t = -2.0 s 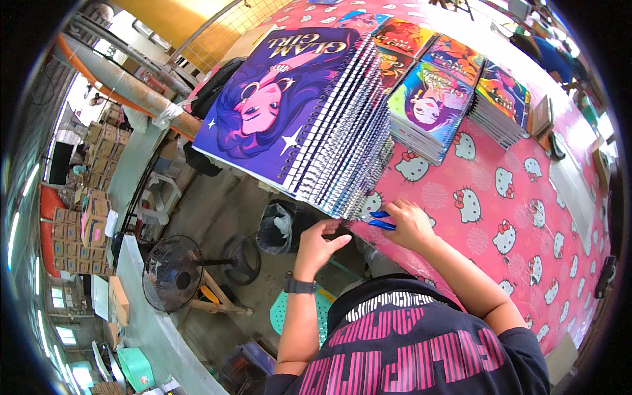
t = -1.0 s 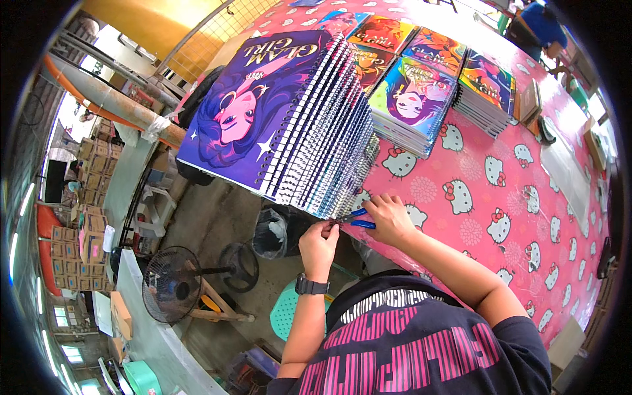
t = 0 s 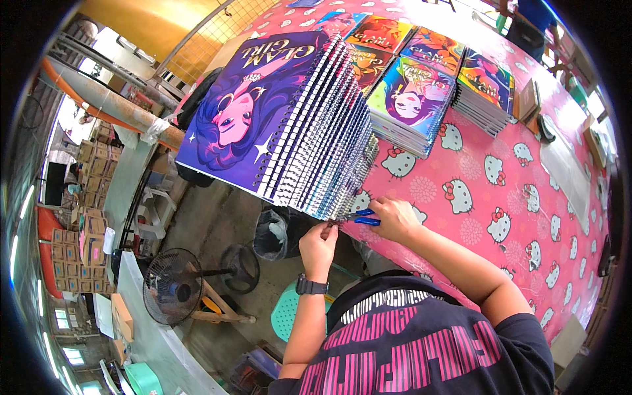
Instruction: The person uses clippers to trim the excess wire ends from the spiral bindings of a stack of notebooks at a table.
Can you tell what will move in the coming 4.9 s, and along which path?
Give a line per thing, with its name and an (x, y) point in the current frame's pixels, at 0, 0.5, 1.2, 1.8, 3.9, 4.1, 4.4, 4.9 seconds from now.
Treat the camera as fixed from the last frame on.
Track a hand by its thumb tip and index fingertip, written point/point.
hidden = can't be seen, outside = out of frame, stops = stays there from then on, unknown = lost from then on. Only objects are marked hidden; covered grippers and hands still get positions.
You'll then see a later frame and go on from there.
blue-handled wire clippers: (361, 217) (363, 218) (358, 216) (365, 215) (314, 204) (325, 224) (322, 213) (325, 214)
left hand: (335, 226)/(330, 225) (339, 228)/(332, 224) (336, 223)/(331, 221) (339, 225)/(334, 222) (211, 109)/(208, 111) (211, 110)/(208, 112) (210, 108)/(209, 108) (207, 110)/(204, 110)
right hand: (372, 228)/(375, 211) (376, 226)/(376, 208) (371, 227)/(371, 206) (378, 226)/(379, 207) (329, 217)/(306, 175) (333, 226)/(304, 210) (335, 228)/(311, 184) (338, 235)/(311, 195)

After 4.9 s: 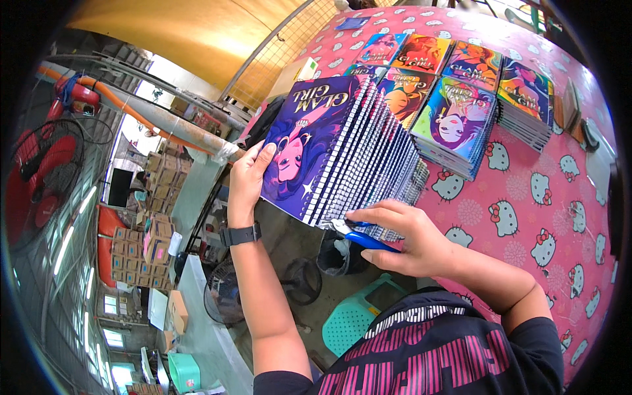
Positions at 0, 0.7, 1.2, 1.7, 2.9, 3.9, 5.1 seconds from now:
blue-handled wire clippers: (362, 236) (366, 236) (365, 237) (367, 236) (377, 239) (380, 238) (390, 241)
right hand: (373, 254)/(352, 220) (374, 255)/(355, 217) (373, 253)/(355, 224) (375, 247)/(360, 226) (387, 248)/(370, 219) (386, 248)/(373, 229) (394, 250)/(383, 228)

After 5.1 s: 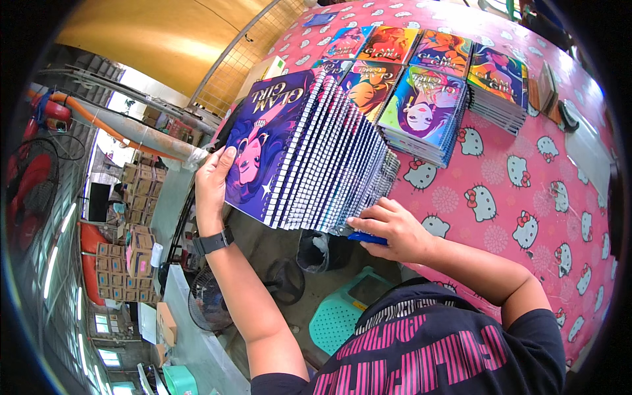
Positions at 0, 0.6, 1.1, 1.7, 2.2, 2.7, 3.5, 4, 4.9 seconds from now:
blue-handled wire clippers: (362, 235) (364, 234) (362, 242) (360, 239) (369, 250) (373, 250) (366, 249) (367, 241) (365, 254)
right hand: (367, 244)/(354, 223) (371, 242)/(356, 221) (369, 251)/(354, 228) (367, 249)/(357, 236) (364, 249)/(354, 245) (370, 254)/(361, 241) (372, 258)/(363, 244) (371, 249)/(361, 232) (369, 262)/(363, 253)

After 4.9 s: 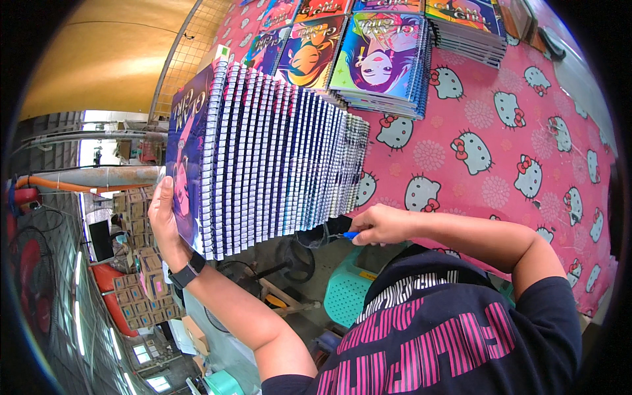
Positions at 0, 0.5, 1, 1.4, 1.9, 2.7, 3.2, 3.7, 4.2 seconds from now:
blue-handled wire clippers: (351, 235) (344, 216) (349, 223) (348, 224) (348, 228) (352, 224) stops
right hand: (356, 244)/(349, 234) (354, 222)/(338, 208) (357, 234)/(342, 212) (356, 233)/(341, 210) (348, 233)/(342, 226) (354, 231)/(344, 216) (355, 229)/(346, 217) (360, 227)/(345, 207) (362, 231)/(348, 210)

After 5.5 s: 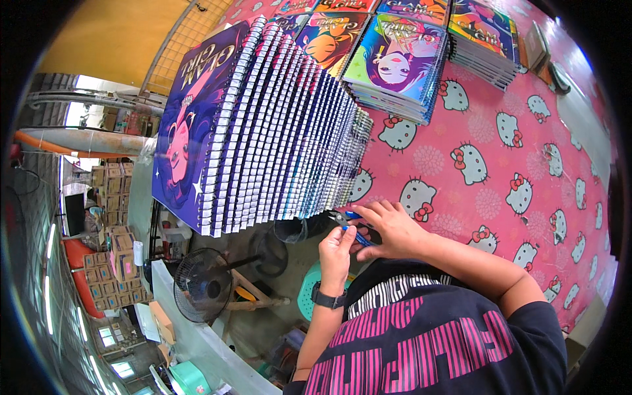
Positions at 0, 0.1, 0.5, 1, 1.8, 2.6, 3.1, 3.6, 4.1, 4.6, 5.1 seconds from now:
blue-handled wire clippers: (353, 226) (355, 226) (360, 207) (354, 211) (367, 217) (358, 207) (358, 207) (372, 219) (359, 208) (359, 207) (369, 212)
left hand: (353, 227)/(359, 223) (355, 229)/(360, 228) (310, 222)/(312, 219) unknown
right hand: (365, 241)/(359, 210) (368, 243)/(359, 211) (368, 221)/(356, 196) (360, 220)/(361, 214) (363, 223)/(364, 218) (366, 215)/(357, 195) (362, 218)/(363, 205) (368, 221)/(368, 222) (370, 219)/(363, 195) (365, 218)/(363, 203) (361, 215)/(371, 219)

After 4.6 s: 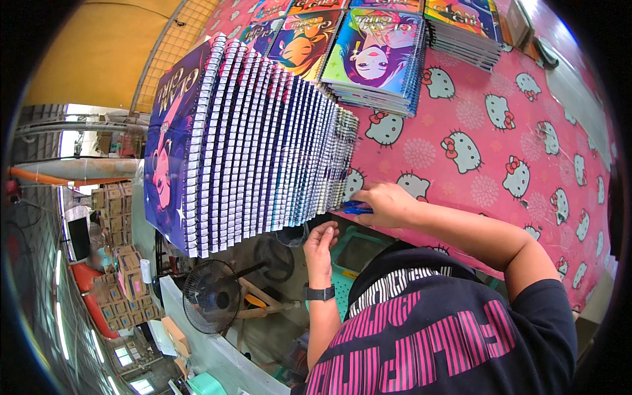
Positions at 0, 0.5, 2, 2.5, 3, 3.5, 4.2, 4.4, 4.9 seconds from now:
left hand: (329, 228)/(332, 224) (329, 226)/(331, 222) (327, 229)/(329, 224) (332, 223)/(332, 215) (319, 227)/(324, 212) (310, 226)/(320, 214) (320, 225)/(325, 215) (313, 227)/(318, 218) (279, 223)/(283, 214)
right hand: (359, 218)/(357, 203) (355, 215)/(366, 218) (363, 216)/(369, 209) (367, 213)/(361, 192) (362, 211)/(356, 194) (352, 210)/(351, 200) (365, 208)/(359, 194) (364, 209)/(361, 197) (365, 207)/(372, 190)

